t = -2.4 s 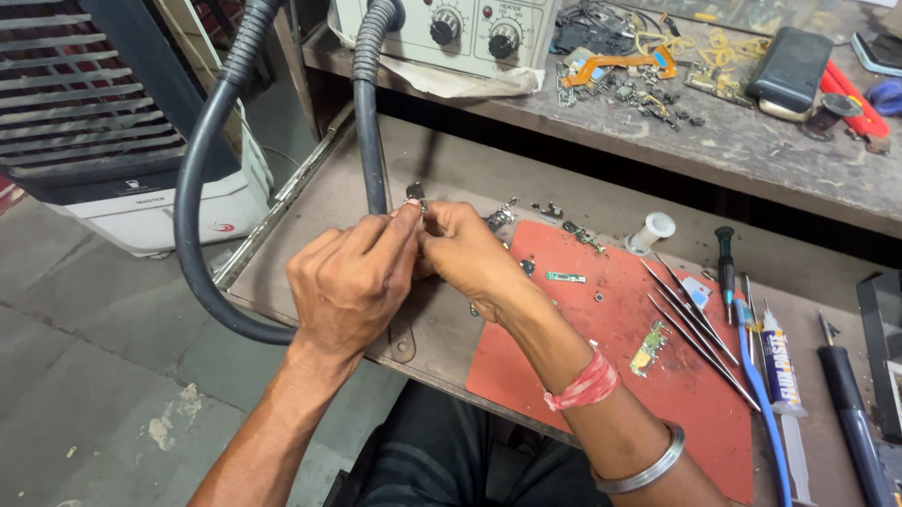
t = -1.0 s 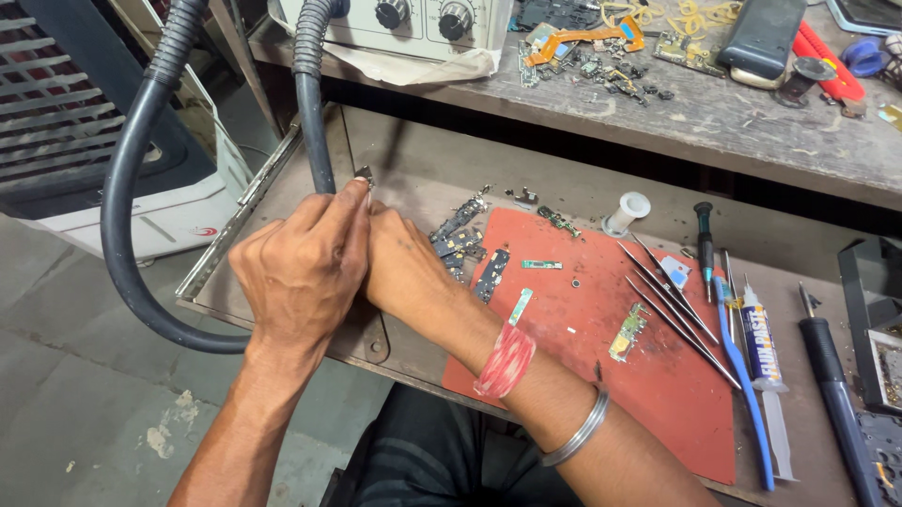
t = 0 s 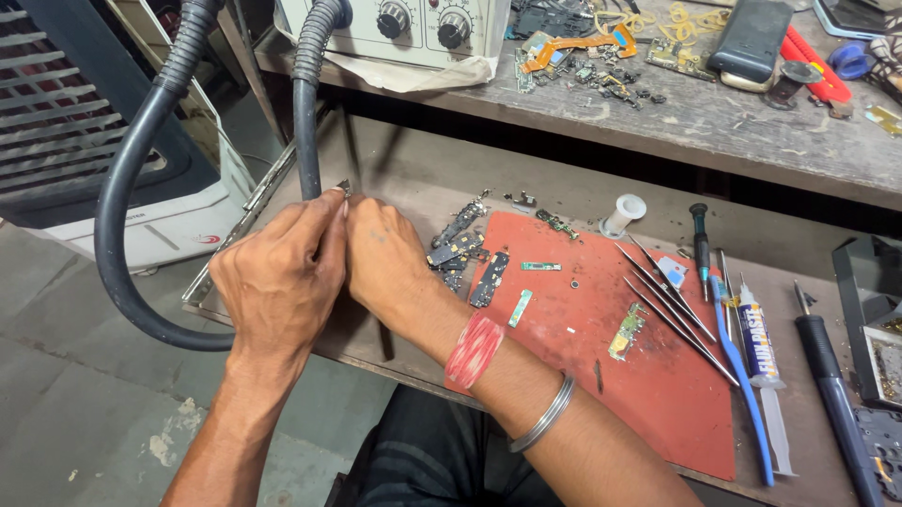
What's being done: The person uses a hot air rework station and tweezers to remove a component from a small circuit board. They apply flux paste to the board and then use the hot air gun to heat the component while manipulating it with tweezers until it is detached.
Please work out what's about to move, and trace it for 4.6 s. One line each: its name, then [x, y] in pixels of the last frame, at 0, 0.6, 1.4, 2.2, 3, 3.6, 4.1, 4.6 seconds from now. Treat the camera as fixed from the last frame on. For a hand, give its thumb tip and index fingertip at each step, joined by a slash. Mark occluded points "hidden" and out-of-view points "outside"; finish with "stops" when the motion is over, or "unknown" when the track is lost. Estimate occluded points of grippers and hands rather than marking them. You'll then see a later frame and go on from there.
small circuit board: [342, 189] [348, 185] [481, 190] [638, 203] [696, 176] [708, 169] [706, 170] [712, 177]
rusty flat metal file: [365, 239] [377, 236] [534, 290] [745, 354] outside outside [878, 118] [806, 137]
left hand: [341, 205]/[335, 191] [345, 210]/[342, 190] [471, 217]/[476, 195] [613, 246]/[638, 227] [670, 228]/[694, 199] [673, 216]/[707, 187] [672, 216]/[706, 183] [686, 211]/[714, 179]
right hand: [351, 240]/[358, 225] [372, 230]/[384, 222] [509, 252]/[490, 242] [667, 319]/[643, 288] [847, 255]/[848, 201] [881, 210]/outside [851, 187]/[856, 145] [808, 190]/[804, 151]

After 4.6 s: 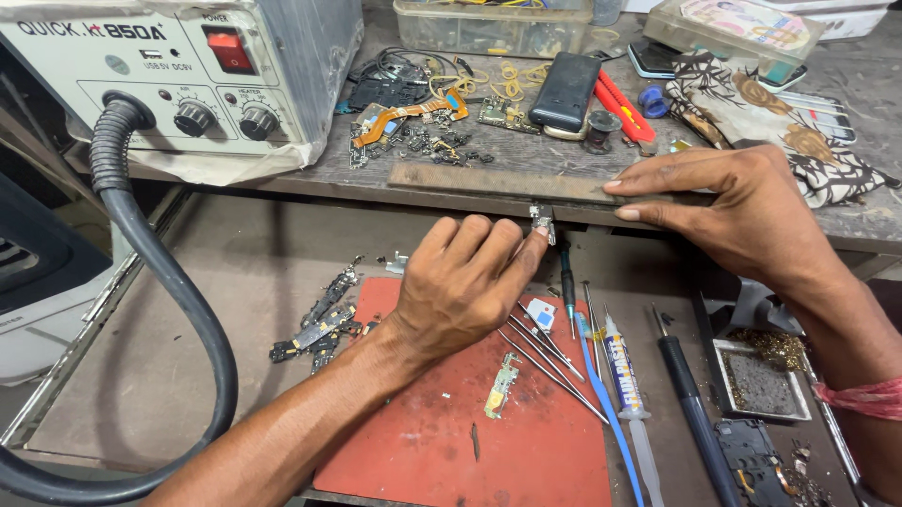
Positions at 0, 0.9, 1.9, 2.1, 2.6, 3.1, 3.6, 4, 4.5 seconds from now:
rusty flat metal file: [578, 189] [557, 188] [553, 186] [553, 185] [473, 199] stops
left hand: [524, 255]/[536, 224] [525, 253]/[540, 217] [519, 249]/[532, 214] [510, 251]/[523, 213] [444, 233]/[465, 177] [297, 165]/[279, 153] [151, 113]/[113, 106] [100, 120]/[49, 88] [23, 101]/outside
right hand: [630, 217]/[619, 183] [621, 216]/[603, 189] [610, 202]/[594, 185] [605, 201]/[592, 179] [541, 186]/[533, 154] [333, 151]/[297, 84] [234, 79]/outside [200, 61]/outside [203, 56]/outside

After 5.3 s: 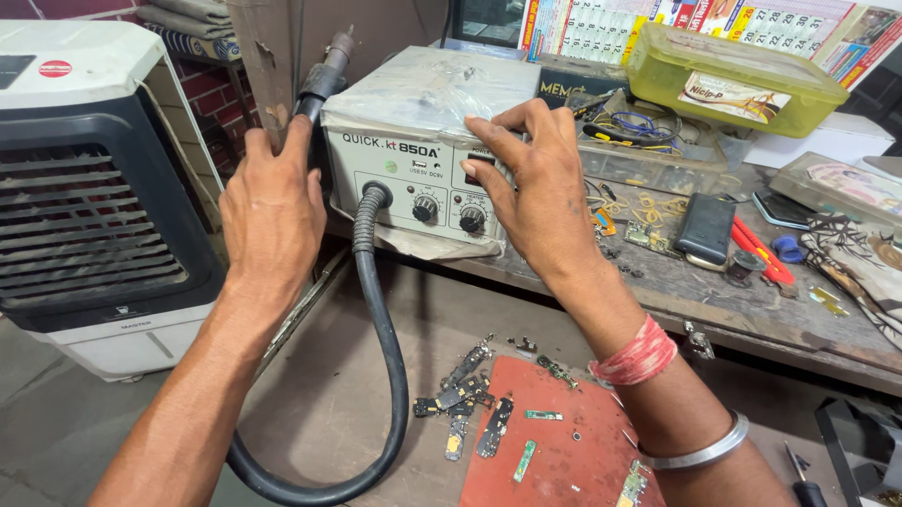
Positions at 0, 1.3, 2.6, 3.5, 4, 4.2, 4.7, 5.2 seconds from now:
black hot air gun with hose: [309, 110] [306, 117] [489, 182] [636, 255] [701, 225] [703, 216] [683, 204] [657, 194]
left hand: [313, 176]/[299, 119] [308, 139]/[288, 99] [422, 195]/[456, 168] [584, 255]/[626, 229] [674, 288]/[658, 274] [695, 316]/[660, 246] [716, 270]/[690, 236] [684, 216]/[652, 165]
right hand: [469, 170]/[469, 121] [469, 166]/[467, 122] [505, 255]/[510, 212] [605, 275]/[624, 226] [678, 247]/[716, 201] [679, 244]/[713, 199] [672, 230]/[696, 186] [754, 214]/[749, 199]

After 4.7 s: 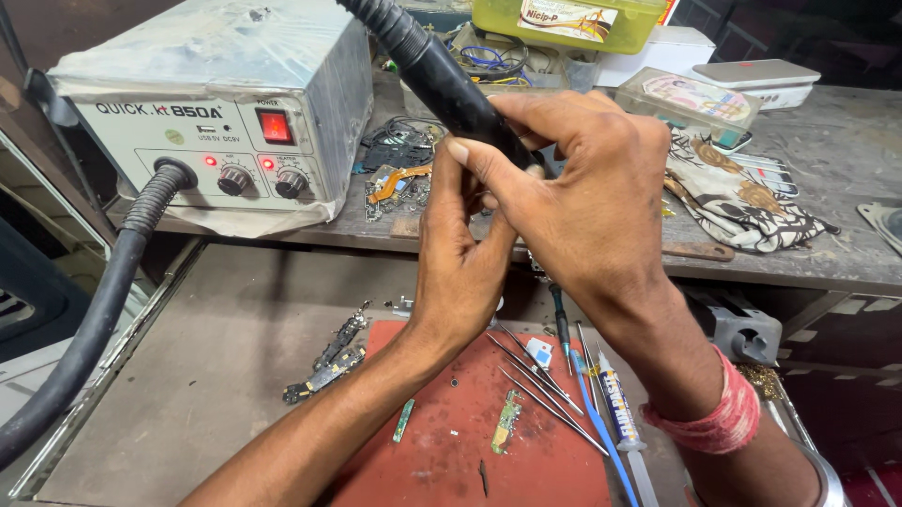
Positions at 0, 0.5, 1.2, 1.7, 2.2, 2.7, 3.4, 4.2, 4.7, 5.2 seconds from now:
black hot air gun with hose: [476, 120] [447, 111] [449, 93] [442, 98] [478, 103] [485, 118] [480, 124] [474, 122] [468, 116] [466, 115]
long metal tweezers: [555, 410] [555, 410] [555, 410] [555, 410] [555, 410] [555, 410] [555, 410] [555, 410] [555, 410] [535, 392]
left hand: [530, 185]/[504, 155] [475, 131]/[448, 83] [462, 100]/[433, 68] [455, 96]/[445, 79] [497, 115]/[483, 108] [503, 119]/[483, 115] [495, 121]/[478, 116] [487, 121]/[470, 108] [480, 119]/[466, 104] [481, 115]/[457, 87]
right hand: [472, 149]/[484, 97] [547, 120]/[546, 107] [635, 306]/[641, 285] [557, 365]/[559, 341] [584, 325]/[583, 305] [618, 346]/[632, 339] [559, 372]/[571, 361] [561, 377]/[565, 371] [552, 378]/[560, 372] [534, 402]/[558, 407]

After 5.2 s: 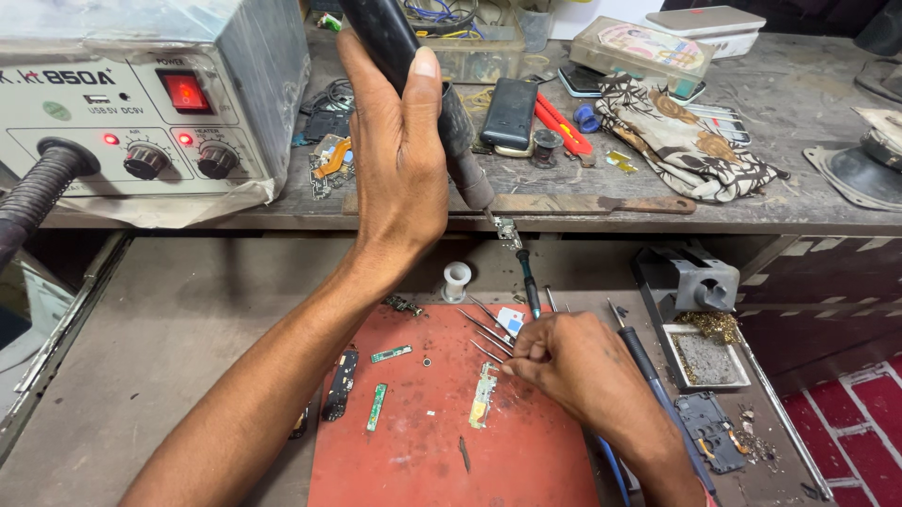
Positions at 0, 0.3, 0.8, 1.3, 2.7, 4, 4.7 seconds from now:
black hot air gun with hose: [404, 62] [405, 62] [403, 64] [405, 63] [398, 64] [350, 51] [347, 50]
long metal tweezers: [505, 359] [505, 360] [587, 327] [682, 234] [503, 414] stops
flux paste syringe: [608, 394] [608, 394] [608, 394] [608, 394] [608, 394] [603, 386] [673, 320]
left hand: [421, 60]/[391, 29] [421, 60]/[395, 33] [422, 60]/[394, 39] [425, 68]/[399, 38] [420, 65]/[400, 47] [370, 47]/[358, 39] [365, 51]/[353, 39]
right hand: [505, 369]/[529, 370] [522, 375]/[522, 376] [596, 309]/[594, 298] [654, 219]/[633, 192] [531, 407]/[513, 389] [593, 393]/[619, 377] [812, 331]/[680, 304]

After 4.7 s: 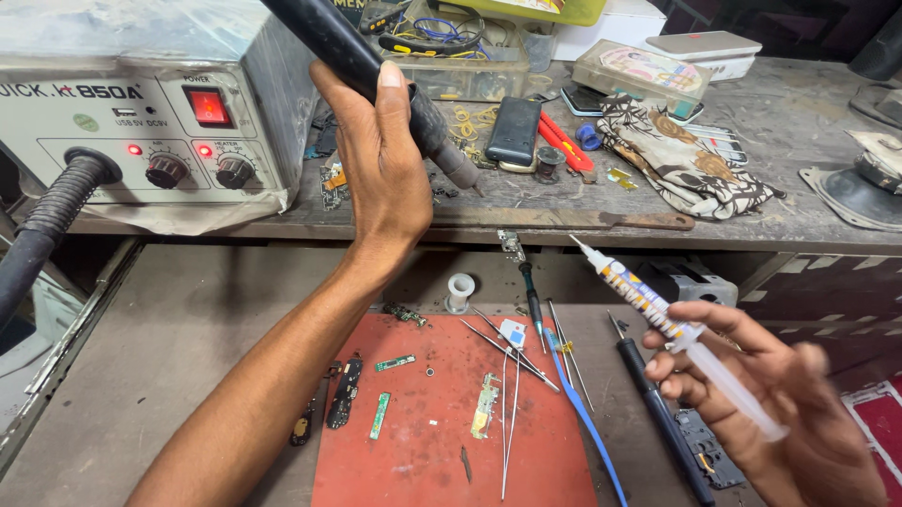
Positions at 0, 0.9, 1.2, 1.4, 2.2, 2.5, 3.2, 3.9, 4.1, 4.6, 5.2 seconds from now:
flux paste syringe: [674, 331] [720, 257] [742, 265] [754, 271] [685, 224] [645, 221] [627, 222] stops
left hand: [384, 75]/[372, 63] [389, 70]/[373, 55] [394, 69]/[381, 58] [394, 75]/[376, 54] [394, 76]/[372, 44] [389, 70]/[368, 46] [388, 68]/[373, 49] [390, 66]/[374, 49] stops
right hand: [808, 346]/[680, 319] [850, 309]/[727, 257] [798, 254]/[737, 255] [821, 248]/[753, 267] [889, 225]/[697, 241] [837, 204]/[651, 227] [793, 195]/[635, 230] [791, 191]/[635, 229] [792, 187]/[637, 229] [788, 185]/[638, 229] [798, 191]/[645, 232]

